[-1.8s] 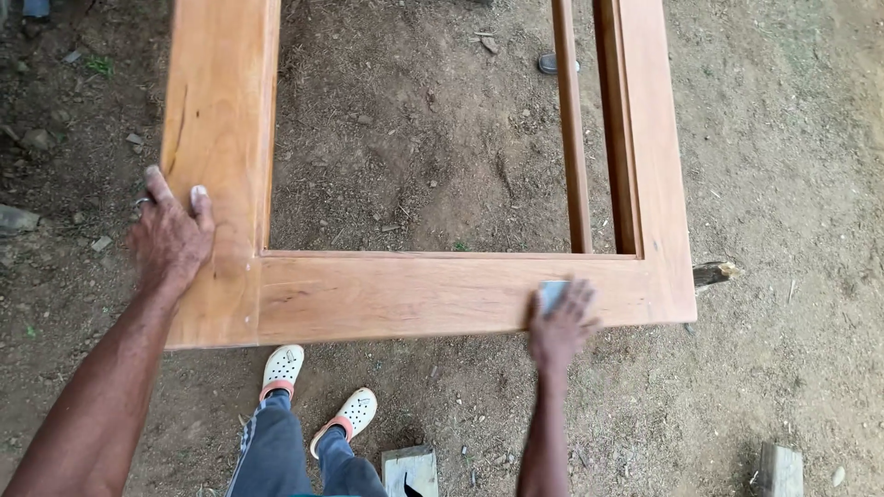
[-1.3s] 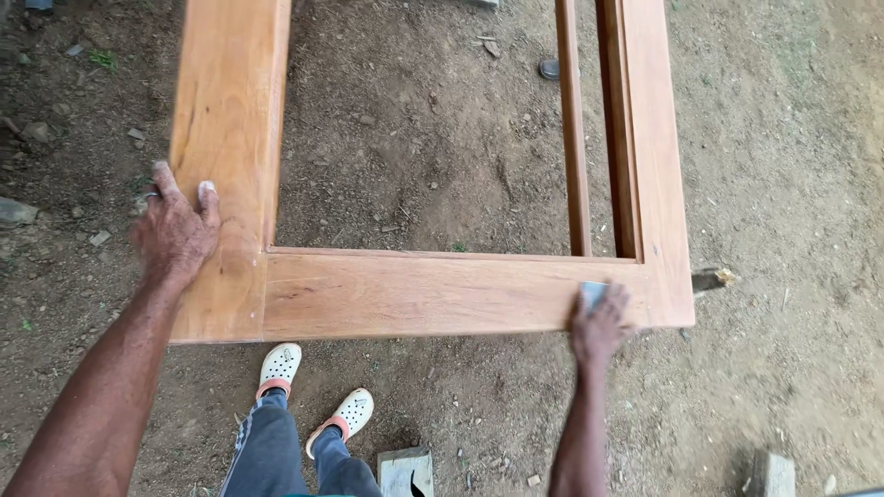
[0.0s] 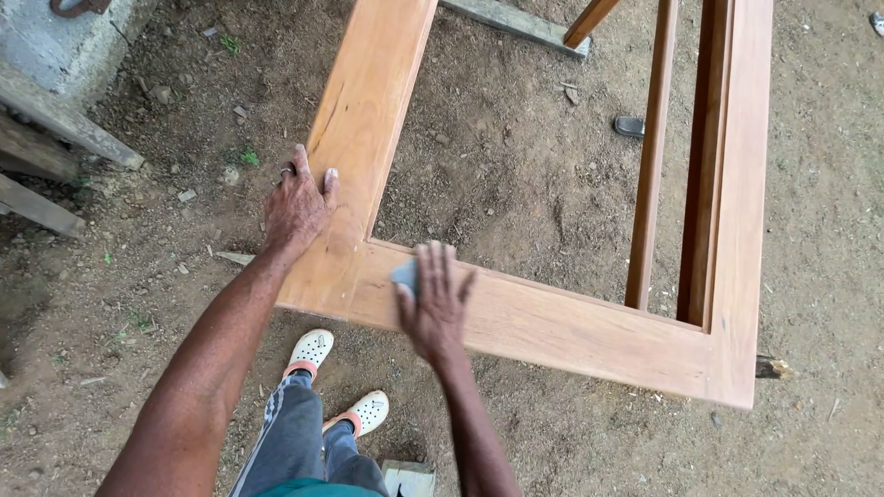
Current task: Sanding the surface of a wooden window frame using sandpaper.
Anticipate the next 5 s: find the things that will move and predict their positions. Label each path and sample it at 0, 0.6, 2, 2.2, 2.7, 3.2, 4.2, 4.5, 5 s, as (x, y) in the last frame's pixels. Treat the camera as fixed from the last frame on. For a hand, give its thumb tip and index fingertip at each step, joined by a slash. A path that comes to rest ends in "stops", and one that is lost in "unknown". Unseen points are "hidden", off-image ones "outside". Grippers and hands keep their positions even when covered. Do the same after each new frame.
small grey-blue piece of sandpaper: (410, 279) (541, 308) (384, 286) (407, 297) (621, 340) (346, 269) (398, 302) (441, 315) (631, 340)
left hand: (332, 173)/(293, 146) (332, 172)/(294, 145) (324, 163)/(284, 134) (324, 163)/(285, 133) (325, 163)/(284, 136) (327, 164)/(288, 138) (330, 164)/(291, 138) (325, 164)/(286, 136) (376, 207)/(355, 163)
right hand: (401, 286)/(425, 248) (522, 304)/(563, 284) (357, 296)/(395, 260) (397, 305)/(414, 271) (603, 337)/(637, 332) (297, 320)/(348, 251) (340, 331)/(393, 281) (396, 354)/(443, 303) (596, 343)/(641, 330)

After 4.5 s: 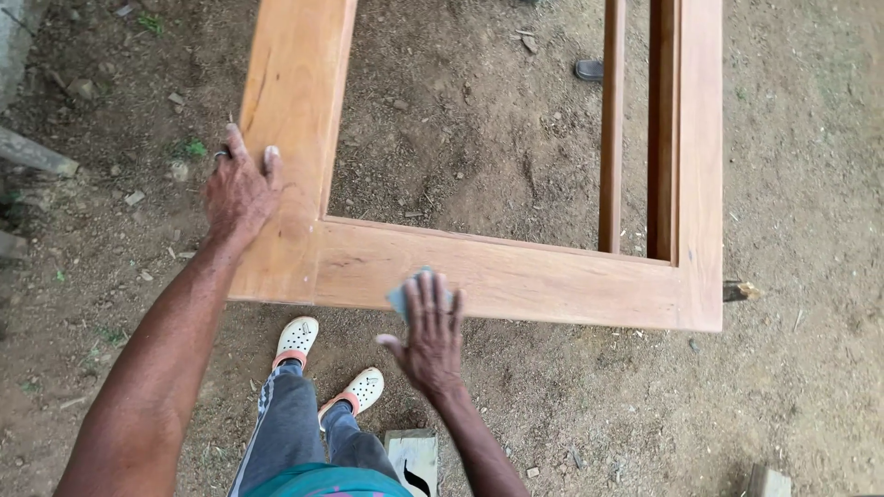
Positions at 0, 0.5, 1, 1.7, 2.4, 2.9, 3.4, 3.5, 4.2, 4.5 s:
small grey-blue piece of sandpaper: (416, 294) (610, 295) (605, 293) (606, 299) (634, 294) (538, 314) (660, 294) (657, 291) (672, 325) (633, 324)
left hand: (273, 150)/(226, 124) (334, 191)/(305, 145) (499, 329)/(503, 278) (420, 279)/(404, 231) (288, 157)/(253, 112) (404, 334)/(406, 276) (455, 358)/(482, 304) (468, 352)/(494, 296) (441, 347)/(473, 297) (443, 346)/(475, 296)
right hand: (375, 339)/(416, 282) (576, 303)/(619, 285) (550, 300)/(597, 279) (556, 297)/(598, 283) (603, 288)/(642, 280) (474, 338)/(533, 312) (618, 278)/(656, 282) (615, 278)/(652, 285) (622, 307)/(669, 317) (578, 312)/(629, 318)

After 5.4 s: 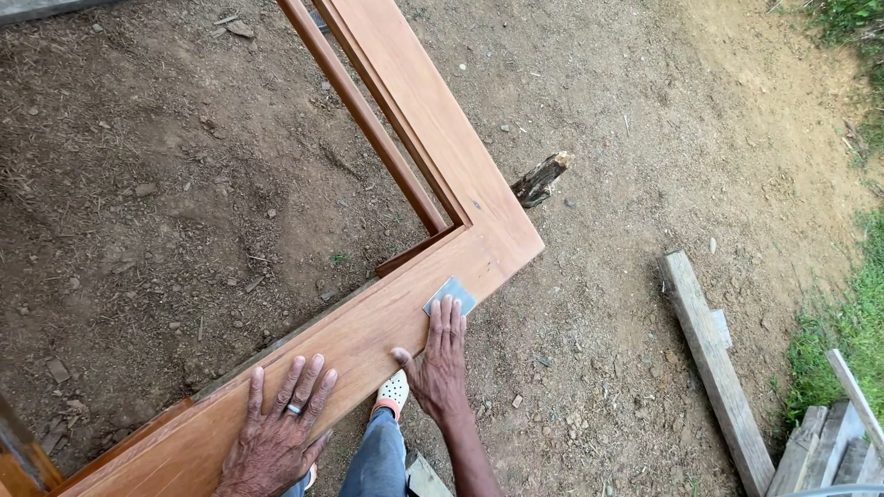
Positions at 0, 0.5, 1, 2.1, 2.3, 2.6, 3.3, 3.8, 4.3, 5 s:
small grey-blue piece of sandpaper: (449, 300) (517, 234) (418, 332) (435, 342) (427, 324) (407, 282) (488, 246) (475, 251) (366, 319) (483, 255)
left hand: (338, 432)/(331, 371) (350, 426)/(321, 364) (266, 476)/(233, 417) outside outside outside outside outside outside outside
right hand: (390, 351)/(441, 301) (470, 249)/(514, 226) (382, 391)/(407, 346) (441, 371)/(419, 319) (435, 352)/(409, 304) (402, 286)/(397, 268) (488, 256)/(473, 237) (470, 263)/(458, 242) (366, 335)/(350, 297) (481, 268)/(467, 237)

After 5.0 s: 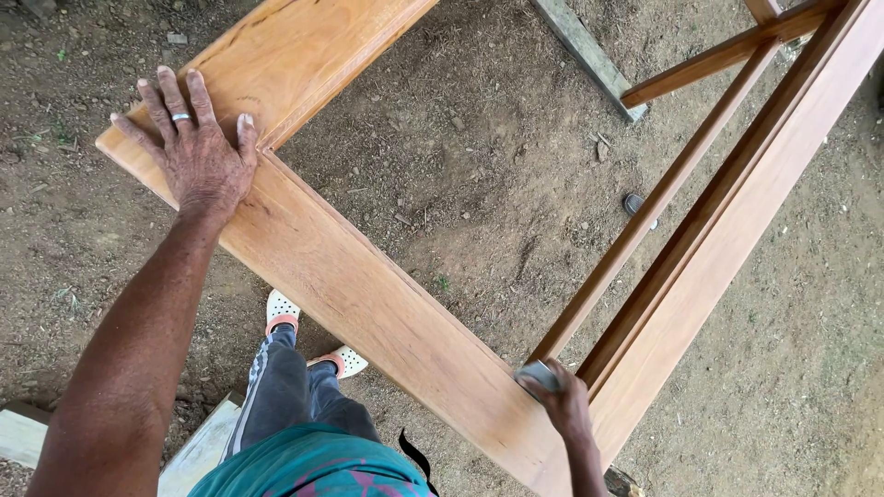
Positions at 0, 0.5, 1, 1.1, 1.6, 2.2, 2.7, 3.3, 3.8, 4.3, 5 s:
small grey-blue piece of sandpaper: (537, 378) (453, 301) (363, 215) (346, 198) (428, 275) (560, 395) (435, 285) (344, 190) (466, 302) (367, 205) (404, 259)
left hand: (248, 121)/(191, 76) (252, 128)/(195, 86) (257, 129)/(202, 87) (258, 131)/(202, 88) (263, 132)/(207, 88) (258, 126)/(202, 85) (262, 130)/(206, 86) (268, 135)/(210, 93) (270, 132)/(216, 89) (275, 132)/(219, 88) (283, 130)/(222, 93)
right hand: (526, 380)/(545, 357) (439, 301)/(462, 279) (343, 220)/(371, 208) (322, 202)/(349, 194) (417, 284)/(439, 254) (546, 394)/(553, 379) (420, 289)/(437, 271) (325, 197)/(348, 179) (452, 304)/(472, 280) (350, 211)/(379, 182) (391, 263)/(413, 240)

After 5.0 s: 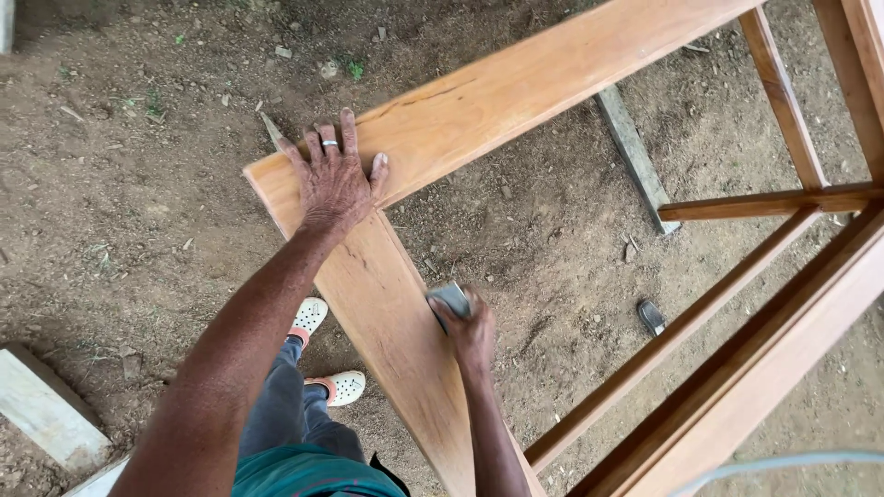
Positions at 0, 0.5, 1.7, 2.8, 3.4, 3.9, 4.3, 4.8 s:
small grey-blue piece of sandpaper: (447, 301) (427, 260) (417, 246) (420, 254) (420, 267) (479, 382) (436, 303) (483, 380)
right hand: (435, 302)/(459, 285) (411, 263)/(443, 243) (404, 249)/(435, 232) (406, 254)/(433, 238) (406, 265)/(435, 251) (466, 381)/(482, 369) (422, 302)/(440, 289) (472, 379)/(484, 364)

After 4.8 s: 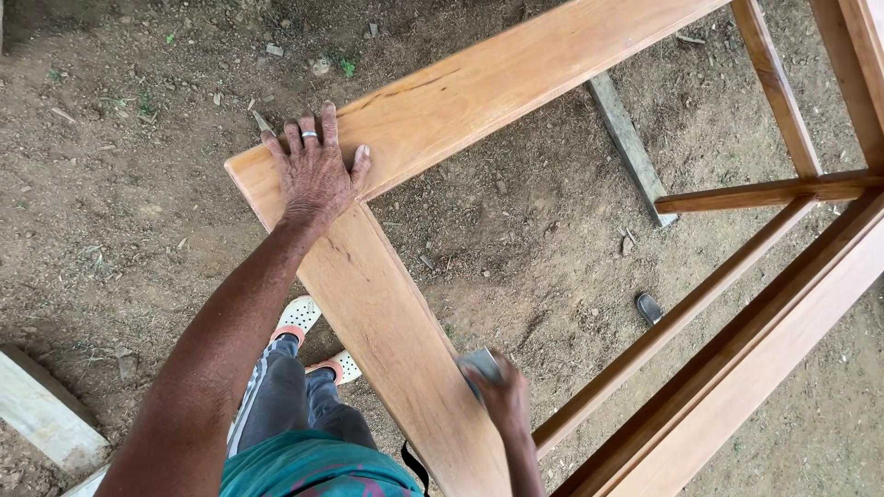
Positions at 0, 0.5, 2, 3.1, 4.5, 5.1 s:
small grey-blue piece of sandpaper: (479, 367) (440, 307) (491, 380) (474, 354) (497, 384) (515, 409)
left hand: (364, 152)/(323, 107) (361, 155)/(321, 110) (347, 139)/(307, 95) (344, 142)/(301, 98) (343, 135)/(303, 93) (330, 137)/(301, 93)
right hand: (468, 367)/(480, 352) (427, 308)/(451, 289) (480, 381)/(499, 365) (462, 355)/(479, 340) (490, 387)/(497, 377) (508, 404)/(509, 400)

